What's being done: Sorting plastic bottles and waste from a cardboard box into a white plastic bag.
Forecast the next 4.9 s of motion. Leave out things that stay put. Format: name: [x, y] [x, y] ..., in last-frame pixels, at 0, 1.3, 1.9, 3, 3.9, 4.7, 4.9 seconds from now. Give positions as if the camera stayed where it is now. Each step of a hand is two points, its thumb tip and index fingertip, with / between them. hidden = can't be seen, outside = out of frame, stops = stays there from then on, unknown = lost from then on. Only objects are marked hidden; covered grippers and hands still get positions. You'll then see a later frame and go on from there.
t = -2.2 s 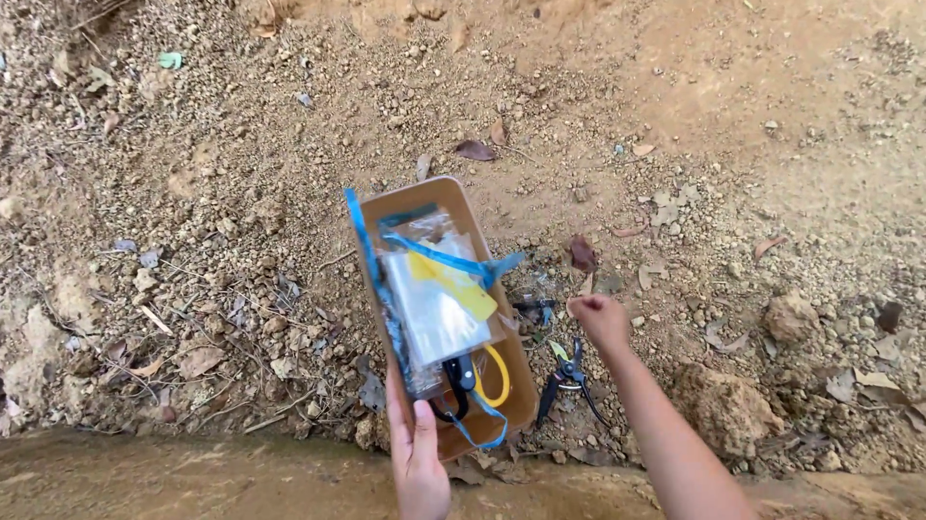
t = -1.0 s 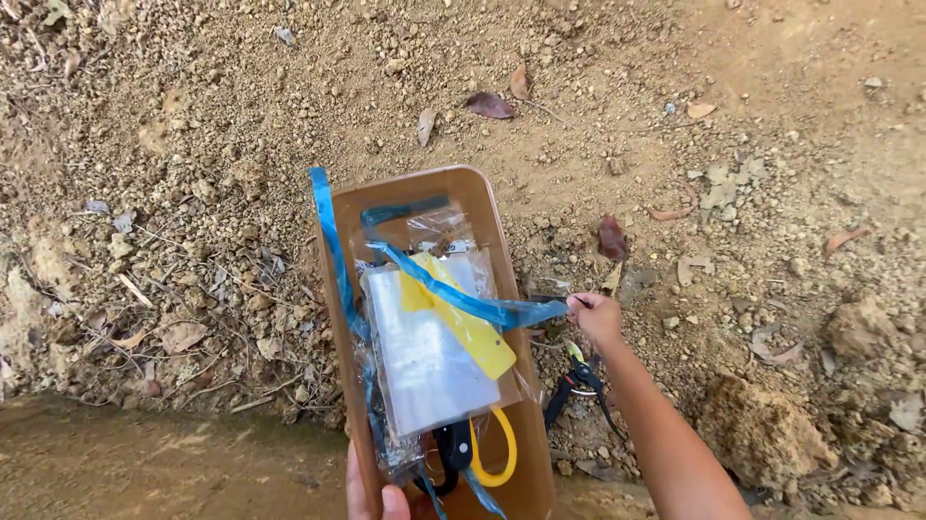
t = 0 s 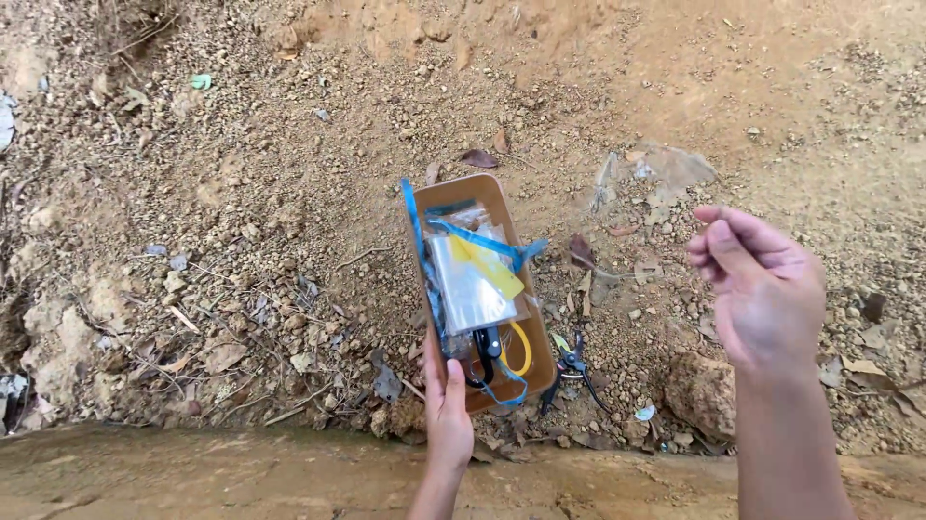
brown plastic container: [482, 293] [506, 293] [482, 294] [441, 314] [591, 450] [610, 488] [603, 481]
black pruning shears: [572, 364] [572, 364] [572, 364] [570, 340] [672, 497] [646, 512] outside
clear plastic wrapper: [654, 181] [495, 282] [476, 268] [476, 268] hidden hidden hidden
left hand: [451, 363]/[433, 328] [465, 364]/[449, 321] [448, 366]/[436, 330] [413, 380]/[396, 350] [515, 493]/[520, 441] [563, 487]/[570, 447] [580, 494]/[589, 488]
right hand: [715, 229]/[704, 215] [475, 349]/[487, 265] [606, 287]/[607, 280] [591, 370]/[597, 371] outside outside outside

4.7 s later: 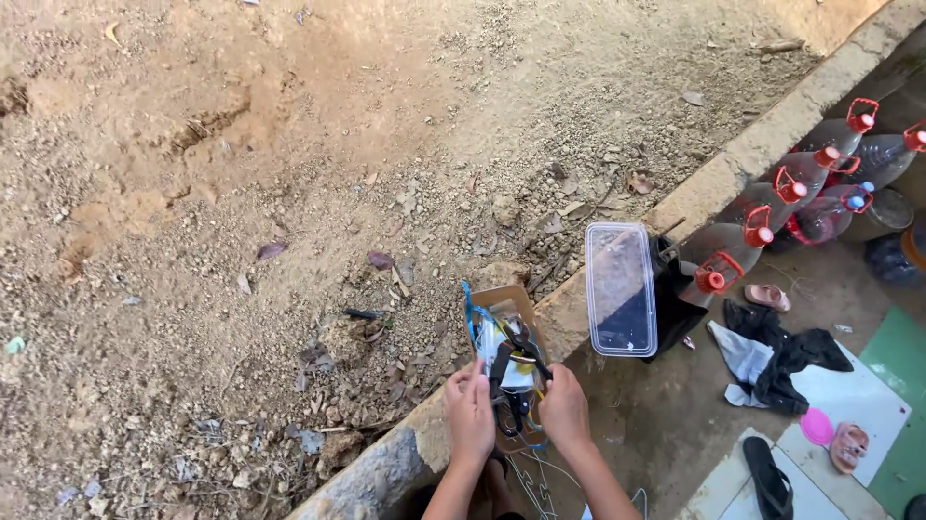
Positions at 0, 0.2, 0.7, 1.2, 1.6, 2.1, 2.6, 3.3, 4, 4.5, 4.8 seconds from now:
clear plastic lid: [621, 289] [621, 289] [621, 289] [621, 289] [621, 289] [601, 322] [603, 343] [624, 328] [513, 353] stops
left hand: [480, 381]/[474, 360] [491, 376]/[497, 372] [502, 393]/[504, 372] [506, 394]/[490, 365] [501, 388]/[484, 358] [499, 381]/[474, 350] [495, 380]/[465, 356] [493, 372]/[464, 352] [486, 363]/[469, 348] [489, 371]/[474, 358] [486, 373]/[473, 366]
right hand: [551, 382]/[548, 371] [549, 381]/[548, 368] [506, 399]/[548, 374] [502, 408]/[525, 379] [556, 360]/[566, 359] [602, 310]/[602, 310] [611, 329]/[606, 331] [660, 423]/[662, 411] [528, 442]/[523, 443] [535, 423]/[534, 429] [529, 424]/[528, 431]

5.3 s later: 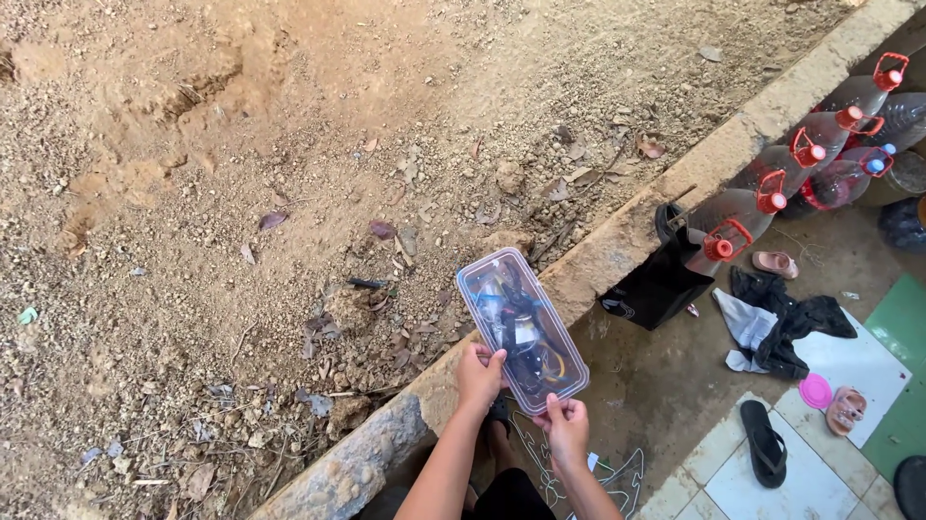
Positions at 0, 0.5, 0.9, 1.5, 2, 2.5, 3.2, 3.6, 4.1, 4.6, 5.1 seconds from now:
brown plastic container: [521, 337] [522, 347] [541, 352] [542, 353] [542, 352] [568, 349] [592, 366] stops
clear plastic lid: [522, 331] [525, 341] [544, 345] [543, 347] [543, 348] [570, 351] [591, 350] stops
left hand: [503, 351]/[491, 351] [514, 362]/[465, 301] [558, 387]/[534, 294] [568, 377]/[523, 304] [576, 369]/[523, 304] [551, 368]/[507, 315] outside/[517, 478] outside outside/[671, 517] [561, 437]/[549, 403] [545, 402]/[540, 376]
right hand: [552, 393]/[553, 400] [589, 364]/[566, 360] [609, 326]/[588, 336] [599, 290]/[599, 297] [560, 286]/[567, 274] [560, 314]/[566, 276] [574, 517]/[512, 494] outside [652, 485]/[604, 493] [600, 400]/[603, 393] [567, 378]/[580, 349]

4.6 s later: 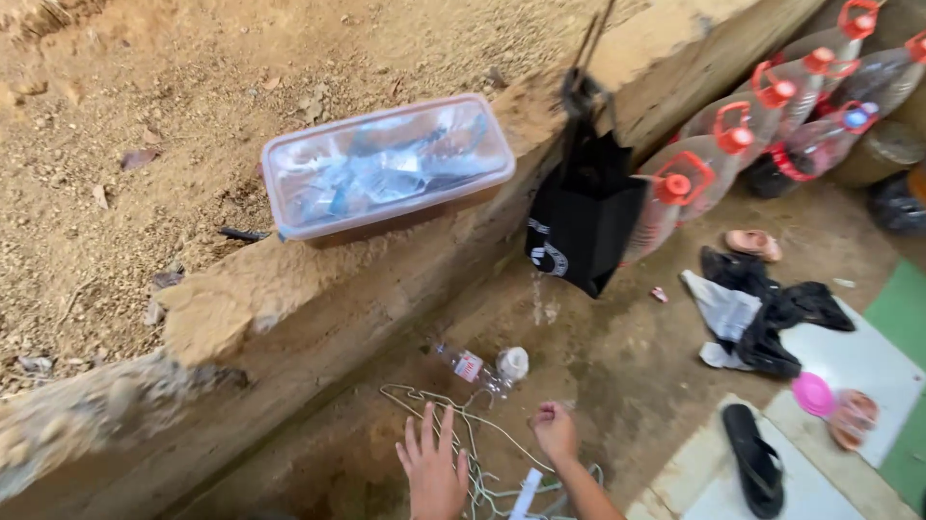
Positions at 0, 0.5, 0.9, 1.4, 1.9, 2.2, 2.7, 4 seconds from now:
clear Aquviva bottle with white and red label: [472, 370] [472, 370] [437, 374] [400, 400] outside outside hidden hidden
crumpled whitish plastic cup: [512, 364] [512, 364] [512, 364] [501, 358] outside outside hidden hidden
left hand: [461, 455]/[443, 404] [463, 417]/[456, 382] [469, 393]/[426, 382] [438, 423]/[394, 408] outside outside unknown
right hand: [537, 412]/[542, 403] [503, 390]/[517, 352] [462, 418]/[465, 384] [511, 366]/[521, 343] outside/[421, 494] outside unknown

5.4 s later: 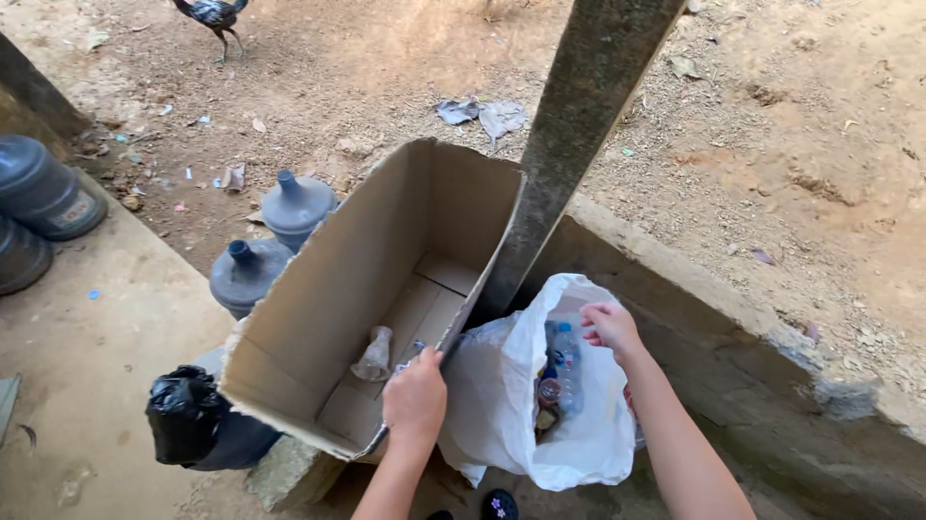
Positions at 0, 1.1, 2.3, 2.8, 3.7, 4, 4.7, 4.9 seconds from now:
small clear bottle with pale label: hidden hidden [399, 263] [375, 328] stops
bottle with red label: [548, 391] [548, 391] [548, 391] [548, 391] [548, 391] [548, 391] [547, 377] [569, 355]
left hand: [437, 355]/[430, 364] [428, 365]/[410, 369] [435, 373]/[424, 376] [432, 375]/[429, 376] [445, 337]/[427, 348] [445, 336]/[431, 352] [445, 330]/[433, 342] [450, 325]/[436, 341]
right hand: [582, 307]/[579, 309] [511, 340]/[487, 346] [489, 279]/[482, 285] [460, 314]/[457, 316] [558, 293]/[553, 295] [554, 375]/[556, 382] [540, 404]/[545, 382] [562, 370]/[573, 350]

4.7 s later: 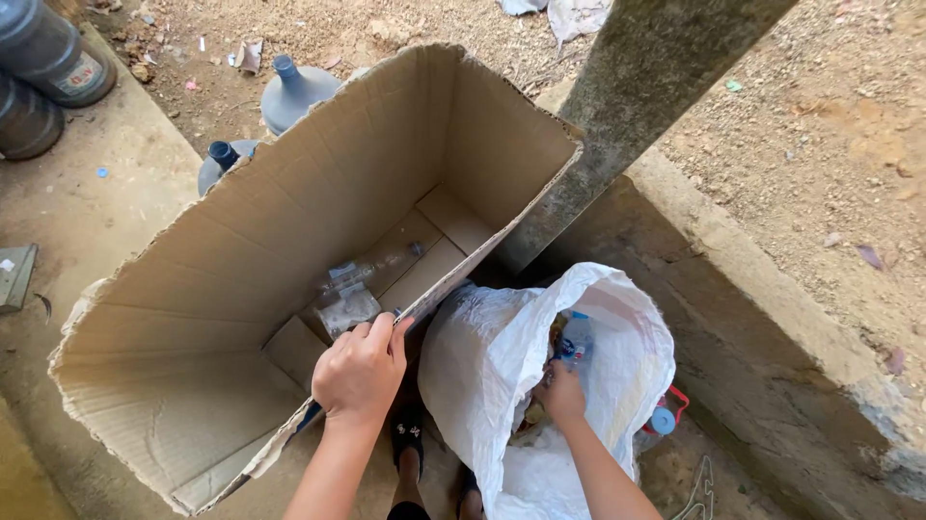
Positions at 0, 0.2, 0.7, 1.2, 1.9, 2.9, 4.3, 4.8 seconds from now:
large cardboard box: [321, 274] [324, 272] [348, 280] [357, 272] [303, 283] [312, 279] [321, 290] [288, 295]
bottle with red label: [547, 376] [577, 366] [612, 240] [410, 226] [445, 253] stops
clear bottle with blue cap: [576, 347] [576, 347] [576, 347] [576, 347] [576, 347] [566, 363] [384, 273] [384, 273]
left hand: [404, 321]/[385, 336] [412, 318]/[389, 337] [428, 321]/[407, 333] [432, 331]/[414, 340] [395, 331]/[374, 346] [403, 336]/[382, 342] [407, 339]/[394, 346] [386, 338]/[366, 353]
right hand: [536, 390]/[549, 366] [569, 369]/[590, 347] [615, 281]/[674, 224] [440, 223]/[475, 175] [597, 334]/[599, 329] [545, 363]/[580, 353] [518, 184]/[519, 171] [515, 327]/[509, 320]

